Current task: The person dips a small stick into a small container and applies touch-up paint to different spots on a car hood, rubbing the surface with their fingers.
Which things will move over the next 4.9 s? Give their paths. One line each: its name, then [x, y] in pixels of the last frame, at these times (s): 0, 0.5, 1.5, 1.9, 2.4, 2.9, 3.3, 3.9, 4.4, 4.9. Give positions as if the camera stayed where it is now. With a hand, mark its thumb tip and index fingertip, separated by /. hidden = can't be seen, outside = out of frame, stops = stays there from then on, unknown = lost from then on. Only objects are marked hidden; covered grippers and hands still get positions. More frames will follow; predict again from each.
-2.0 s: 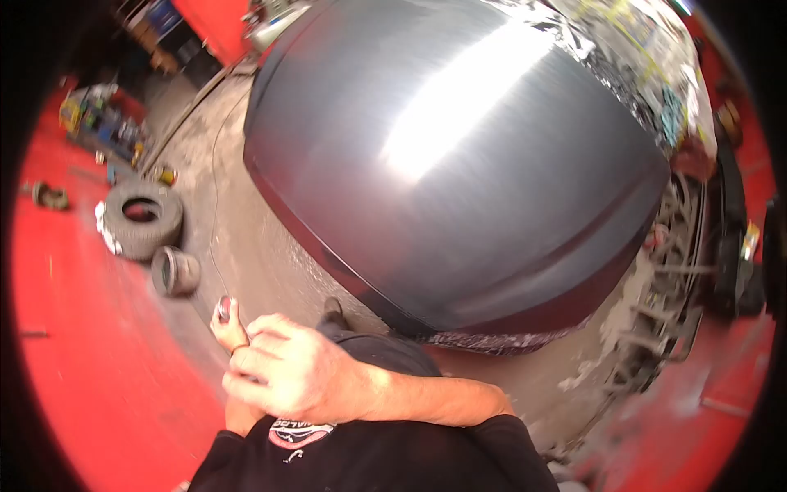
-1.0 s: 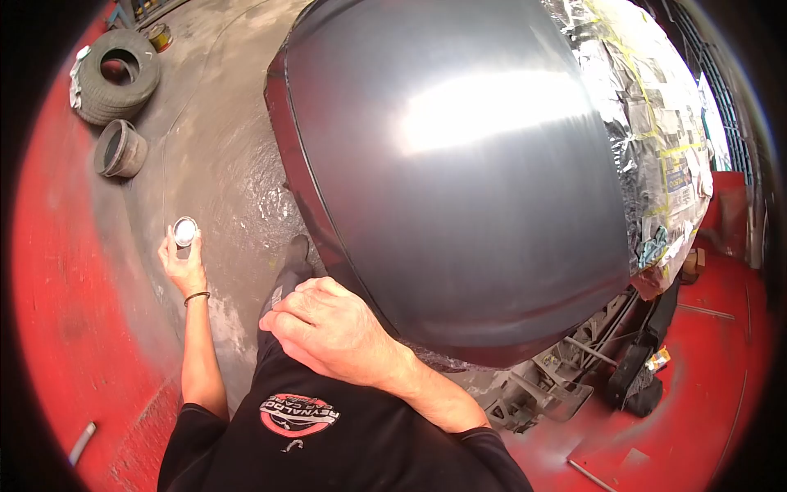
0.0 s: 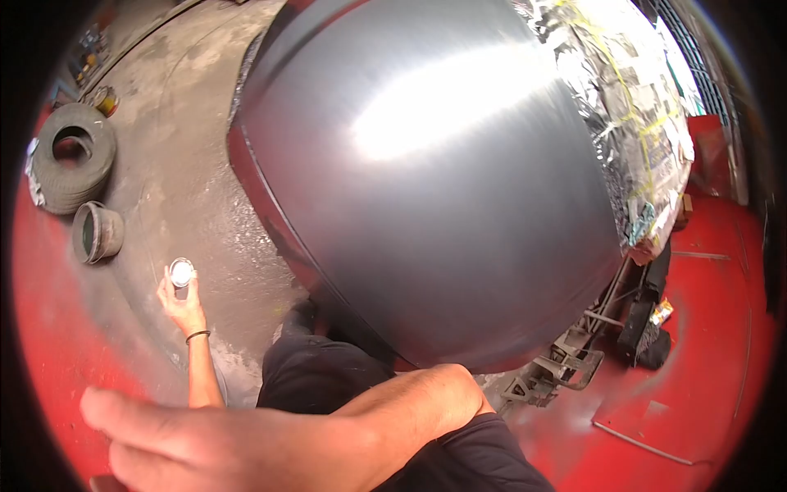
small round metal tin: [181, 274] [171, 241] [170, 111] [180, 52] [208, 18] [218, 8] [224, 5] [203, 22] [179, 46] [155, 77]
left hand: [190, 277]/[166, 266] [182, 243]/[158, 231] [175, 118]/[167, 97] [185, 57]/[178, 44] [214, 21]/[207, 11] [224, 11]/[217, 1] [231, 7]/outside [210, 26]/[203, 15] [186, 50]/[179, 36] [161, 82]/[156, 66]
right hand: outside [314, 331]/[317, 302] [277, 417]/[290, 419] [248, 378]/[262, 382] [238, 340]/[251, 345] [244, 313]/[258, 320] [241, 298]/[256, 306] [238, 309]/[252, 317] [235, 325]/[249, 331] [224, 340]/[236, 345]

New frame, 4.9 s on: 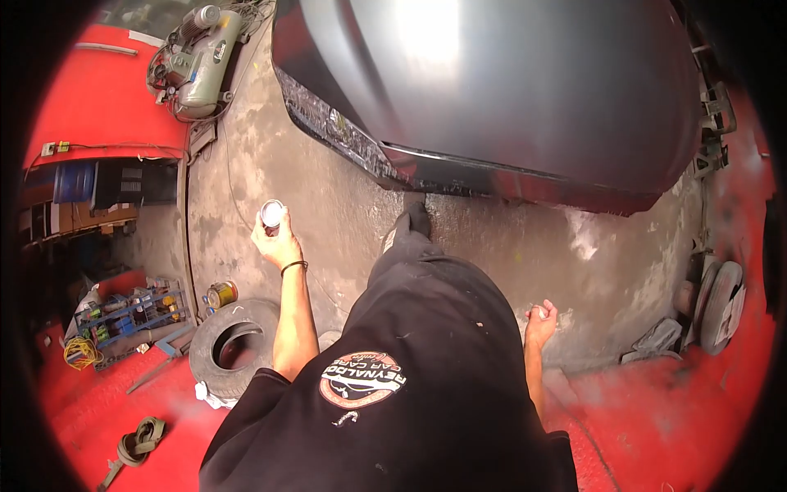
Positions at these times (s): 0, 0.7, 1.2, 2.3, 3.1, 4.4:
small round metal tin: [273, 215] [331, 244] [380, 222] [409, 203] [419, 218] [387, 233]
small thin applicator stick: hidden [534, 299] [458, 213] [418, 195] [464, 188] [468, 90]
left hand: [286, 211]/[260, 212] [348, 247]/[317, 234] [396, 232]/[366, 207] [421, 217]/[396, 185] [428, 229]/[407, 203] [401, 243]/[375, 219]
right hand: [535, 307]/[544, 301] [532, 297]/[543, 286] [459, 212]/[462, 192] [420, 201]/[414, 183] [464, 189]/[473, 175] [465, 89]/[472, 87]

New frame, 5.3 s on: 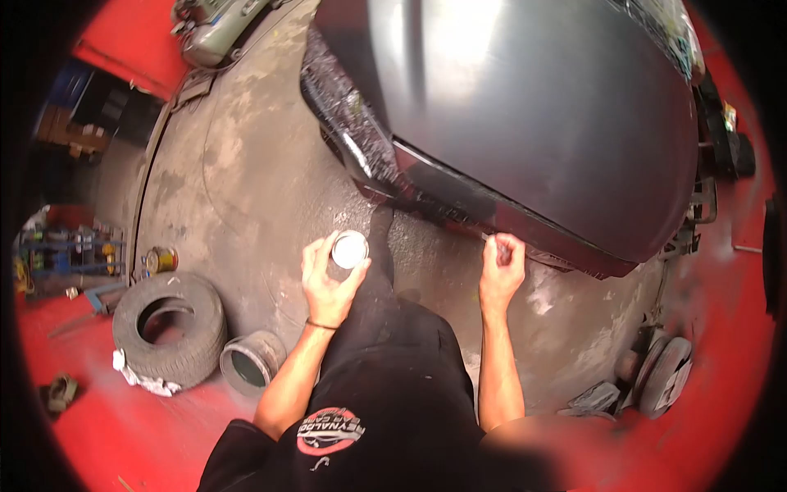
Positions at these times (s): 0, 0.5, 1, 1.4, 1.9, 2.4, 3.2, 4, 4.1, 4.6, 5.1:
small round metal tin: [348, 251] [304, 263] [250, 264] [244, 262] [287, 248] [300, 244] [298, 240] [294, 239] [294, 239] [293, 240] [275, 241]
small thin applicator stick: [492, 239] [479, 386] [425, 358] [427, 249] [452, 108] [449, 109] [447, 109] [447, 108] [446, 108] [445, 108] [459, 156]
left hand: [364, 266]/[336, 235] [321, 276]/[292, 248] [265, 276]/[243, 247] [257, 273]/[237, 245] [297, 259]/[280, 230] [312, 256]/[293, 227] [309, 252]/[292, 223] unknown
right hand: [491, 240]/[499, 238] [488, 379]/[493, 379] [426, 357]/[435, 357] [426, 249]/[438, 247] [449, 108]/[461, 107] [446, 108]/[455, 106] [446, 108]/[453, 106] [446, 109]/[454, 107] [446, 109]/[454, 107] [445, 108]/[453, 106] [460, 159]/[470, 156]

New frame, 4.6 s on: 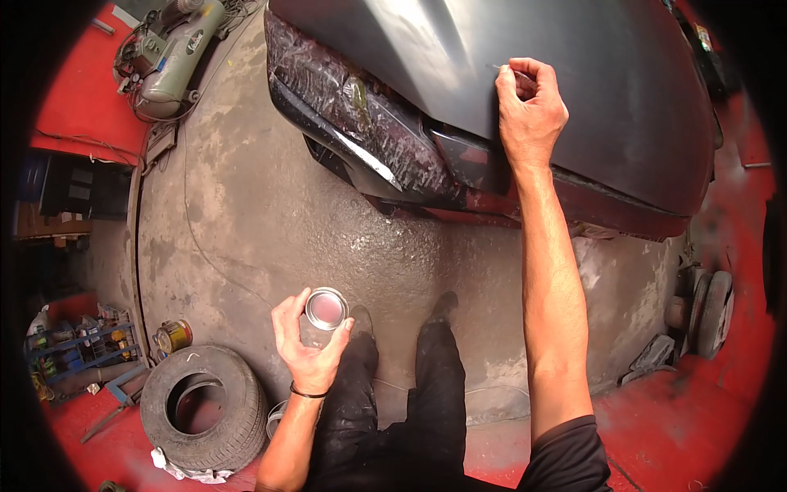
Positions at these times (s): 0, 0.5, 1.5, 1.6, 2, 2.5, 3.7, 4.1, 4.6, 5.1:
small round metal tin: [325, 312] [300, 331] [189, 403] [187, 403] [189, 403] [188, 397] [150, 233] [202, 99] [238, 88] [262, 116]
small thin applicator stick: [504, 69] [553, 135] hidden hidden hidden hidden hidden [373, 144] [238, 44] [257, 86]
left hand: [345, 323]/[308, 291] [329, 343]/[280, 307] [215, 417]/[166, 386] [212, 416]/[165, 385] [212, 416]/[169, 387] [209, 408]/[169, 379] [171, 259]/[138, 202] [218, 126]/[194, 66] [256, 112]/[230, 56] [289, 137]/[245, 86]
right hand: [505, 69]/[514, 65] [558, 139]/[566, 133] [478, 422]/[483, 420] [481, 419]/[487, 416] [485, 423]/[491, 419] [475, 429]/[481, 426] [439, 368]/[445, 365] [368, 139]/[386, 138] [237, 55]/[237, 32] [255, 90]/[255, 73]

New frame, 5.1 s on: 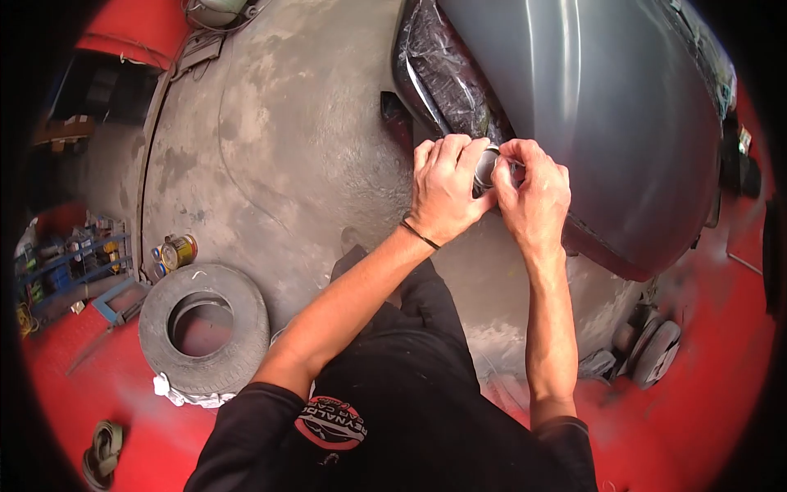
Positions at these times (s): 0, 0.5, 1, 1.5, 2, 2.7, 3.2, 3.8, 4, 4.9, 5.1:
small round metal tin: [487, 167] [493, 163] [488, 150] [459, 178] [465, 170] [461, 167] [456, 166] [451, 165] [442, 162] [299, 154] [298, 130]
small thin applicator stick: [507, 162] [533, 159] [559, 90] [555, 59] [550, 55] [553, 57] [551, 55] [548, 53] [563, 71] hidden hidden
left hand: [496, 188]/[485, 141] [500, 182]/[489, 138] [498, 168]/[483, 129] [466, 195]/[452, 157] [474, 186]/[458, 148] [467, 184]/[453, 146] [464, 184]/[449, 145] [459, 182]/[443, 141] [453, 180]/[432, 139] [312, 169]/[287, 135] [309, 146]/[286, 111]
right hand: [503, 161]/[508, 152] [526, 161]/[532, 151] [563, 90]/[563, 89] [554, 57]/[556, 55] [553, 55]/[555, 55] [555, 56]/[556, 56] [553, 54]/[555, 53] [554, 54]/[556, 53] [565, 70]/[566, 69] [428, 314]/[432, 315] [414, 277]/[415, 276]

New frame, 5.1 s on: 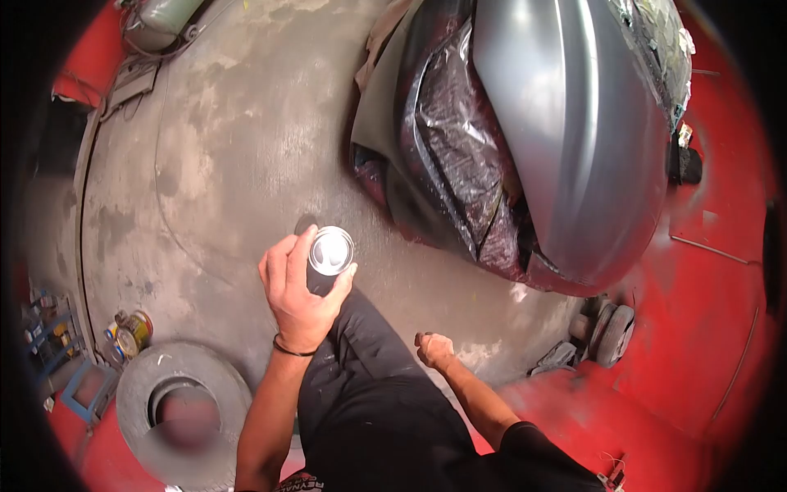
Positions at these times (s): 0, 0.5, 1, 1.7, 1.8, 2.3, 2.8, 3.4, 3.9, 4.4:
small round metal tin: [330, 253] [321, 133] [272, 41] hidden hidden hidden hidden hidden outside outside
left hand: [343, 271]/[313, 230] [331, 159]/[311, 101] [290, 66]/[267, 17] unknown
right hand: [420, 347]/[419, 344] [419, 318]/[415, 314] [413, 257]/[413, 255] [301, 104]/[306, 112] [287, 130]/[290, 139] [287, 100]/[283, 118] outside outside outside outside

